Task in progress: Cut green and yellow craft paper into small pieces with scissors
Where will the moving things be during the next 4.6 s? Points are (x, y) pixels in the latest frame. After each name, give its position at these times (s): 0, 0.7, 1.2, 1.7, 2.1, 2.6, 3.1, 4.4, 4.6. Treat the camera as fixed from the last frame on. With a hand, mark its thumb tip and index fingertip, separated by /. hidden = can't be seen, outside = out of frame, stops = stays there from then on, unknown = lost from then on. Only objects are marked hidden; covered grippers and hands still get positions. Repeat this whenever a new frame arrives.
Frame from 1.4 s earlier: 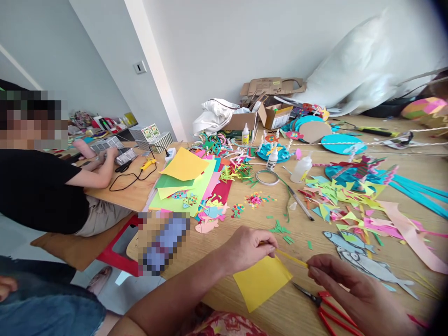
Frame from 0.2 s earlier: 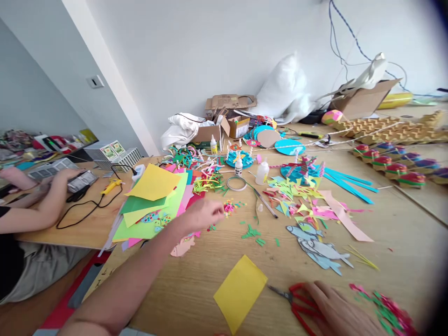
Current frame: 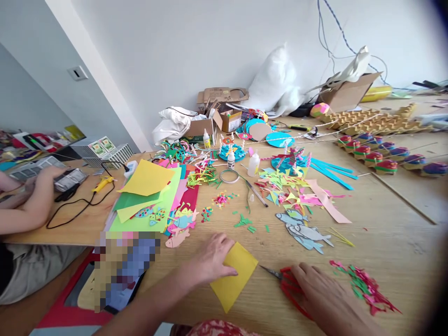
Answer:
red-handled scissors: (285, 278) (246, 251) (250, 249) (264, 247) (269, 242) (265, 235) (274, 224) (256, 258) (254, 259)
yellow paper sheet: (234, 275) (235, 274) (234, 271) (236, 253) (241, 249) (236, 266) (236, 263) (214, 207) (214, 207)
left hand: (236, 277)/(236, 249) (241, 283)/(240, 249) (236, 268)/(242, 255) (229, 251)/(239, 249) (234, 255)/(237, 233) (244, 263)/(244, 260) (243, 261)/(244, 258) (226, 214)/(223, 210) (227, 213)/(225, 209)
right hand: (300, 283)/(294, 286) (251, 255)/(249, 255) (255, 253)/(253, 254) (254, 243)/(261, 253) (254, 247)/(264, 247) (255, 236)/(258, 236) (259, 226)/(266, 227) (249, 254)/(252, 269) (247, 255)/(250, 270)

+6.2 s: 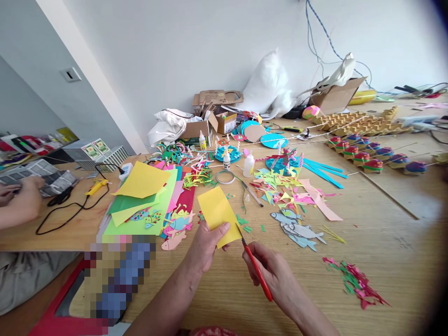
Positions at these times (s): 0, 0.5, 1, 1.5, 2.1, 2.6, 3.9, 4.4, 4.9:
yellow paper sheet: (219, 217) (223, 221) (226, 224) (226, 226) (224, 226) (230, 231) (231, 239) (230, 239) (232, 246)
left hand: (232, 223)/(231, 223) (235, 228)/(234, 228) (238, 233)/(237, 235) (238, 234)/(237, 236) (231, 230)/(232, 236) (237, 235)/(240, 242) (232, 230)/(235, 230) (230, 231)/(233, 232) (232, 235)/(236, 235)

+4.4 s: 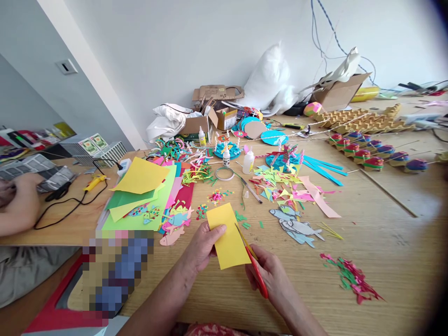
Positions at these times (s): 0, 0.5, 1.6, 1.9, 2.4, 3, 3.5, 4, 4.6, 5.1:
red-handled scissors: (251, 258) (253, 259) (252, 259) (251, 258) (254, 262) (252, 262) (254, 260) (252, 267) (268, 247) (270, 245)
yellow paper sheet: (228, 235) (230, 242) (233, 252) (234, 251) (238, 261) (234, 264) (245, 276) stops
thin yellow paper strip: hidden hidden hidden hidden hidden hidden (251, 243) (239, 243) (204, 171) hidden
left hand: (229, 227)/(231, 228) (231, 231)/(235, 231) (233, 232)/(237, 235) (233, 232)/(238, 234) (236, 240)/(240, 241) (236, 248)/(241, 247) (228, 237)/(228, 230) (239, 231)/(236, 233) (194, 160)/(193, 159) (223, 219)/(226, 214)
right hand: (241, 250)/(249, 270) (242, 253)/(243, 268) (241, 253)/(233, 259) (241, 253)/(232, 255) (243, 254)/(235, 261) (242, 256)/(239, 266) (249, 256)/(258, 271) (244, 264)/(257, 277) (260, 245)/(263, 260) (262, 243)/(262, 251)

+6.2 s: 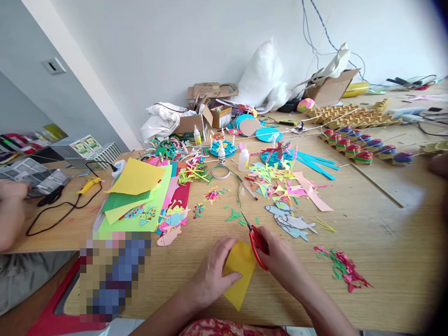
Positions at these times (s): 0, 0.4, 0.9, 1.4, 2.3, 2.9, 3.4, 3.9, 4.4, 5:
red-handled scissors: (254, 238) (263, 227) (255, 227) (252, 254) (247, 251) (247, 249) (248, 250) (248, 249) (247, 253) (249, 253)
yellow paper sheet: (238, 273) (225, 247) (233, 227) (212, 199) (213, 203) (215, 203) (219, 207) (222, 210) (220, 215) (223, 220)
left hand: (239, 278)/(239, 242) (232, 243)/(233, 240) (239, 239)/(242, 232) (224, 211)/(223, 210) (226, 213)/(227, 208) (227, 214)/(228, 210) (232, 219)/(230, 220) (234, 221)/(233, 223) (227, 215)/(228, 213) (231, 221)/(233, 222)
right hand: (256, 246)/(254, 244) (252, 234)/(254, 229) (242, 231)/(247, 226) (245, 251)/(251, 267) (239, 243)/(245, 260) (239, 243)/(247, 261) (241, 245)/(245, 261) (241, 243)/(246, 259) (239, 245)/(244, 263) (240, 246)/(242, 260)

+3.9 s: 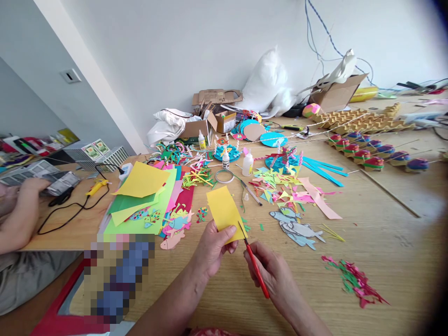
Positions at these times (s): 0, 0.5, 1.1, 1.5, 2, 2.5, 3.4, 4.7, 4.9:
red-handled scissors: (252, 256) (251, 260) (253, 261) (252, 260) (252, 264) stops
yellow paper sheet: (226, 215) (224, 220) (226, 225) (226, 227) (225, 230) (230, 233) (233, 242) (234, 256) (235, 260)
left hand: (238, 227)/(237, 228) (231, 220)/(232, 218) (235, 226)/(237, 227) (235, 228)/(236, 230) (233, 228)/(235, 226) (237, 232)/(240, 231) (237, 231)/(241, 233) (236, 236)/(240, 238) (237, 240)/(242, 242)
right hand: (245, 250)/(250, 266) (243, 252)/(248, 270) (244, 252)/(245, 267) (244, 253)/(249, 272) (243, 256)/(247, 272) (245, 257)/(248, 272) (246, 255)/(246, 270) (244, 257)/(245, 273) (244, 258)/(245, 274)

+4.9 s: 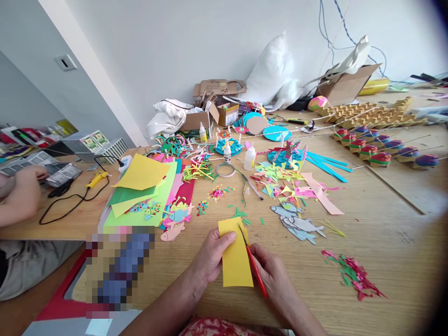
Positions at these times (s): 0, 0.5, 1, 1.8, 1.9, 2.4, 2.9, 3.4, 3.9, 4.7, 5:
red-handled scissors: (252, 258) (252, 260) (251, 262) (254, 263) (254, 263) (250, 277) (279, 251) (261, 231) (260, 231) (283, 214) (270, 211)
yellow paper sheet: (235, 253) (236, 259) (235, 264) (226, 265) stops
thin yellow paper strip: hidden hidden hidden (246, 239) (246, 239) (226, 224) (233, 218) (233, 216) (238, 223) (250, 225) (239, 229)
left hand: (237, 233)/(243, 236) (238, 240)/(244, 239) (238, 244)/(244, 242) (222, 246)/(222, 235) (216, 235)/(217, 228) (231, 221)/(238, 226) (229, 213)/(240, 206) (227, 217)/(243, 204) (222, 211)/(235, 213) (227, 277)/(239, 247) (234, 230)/(237, 230)
right hand: (244, 251)/(245, 266) (244, 252)/(244, 266) (244, 254)/(244, 269) (249, 258)/(253, 275) (248, 258)/(253, 274) (242, 273)/(253, 289) (267, 257)/(265, 258) (245, 239)/(252, 235) (242, 237)/(250, 234) (264, 222)/(270, 218) (258, 219)/(264, 220)

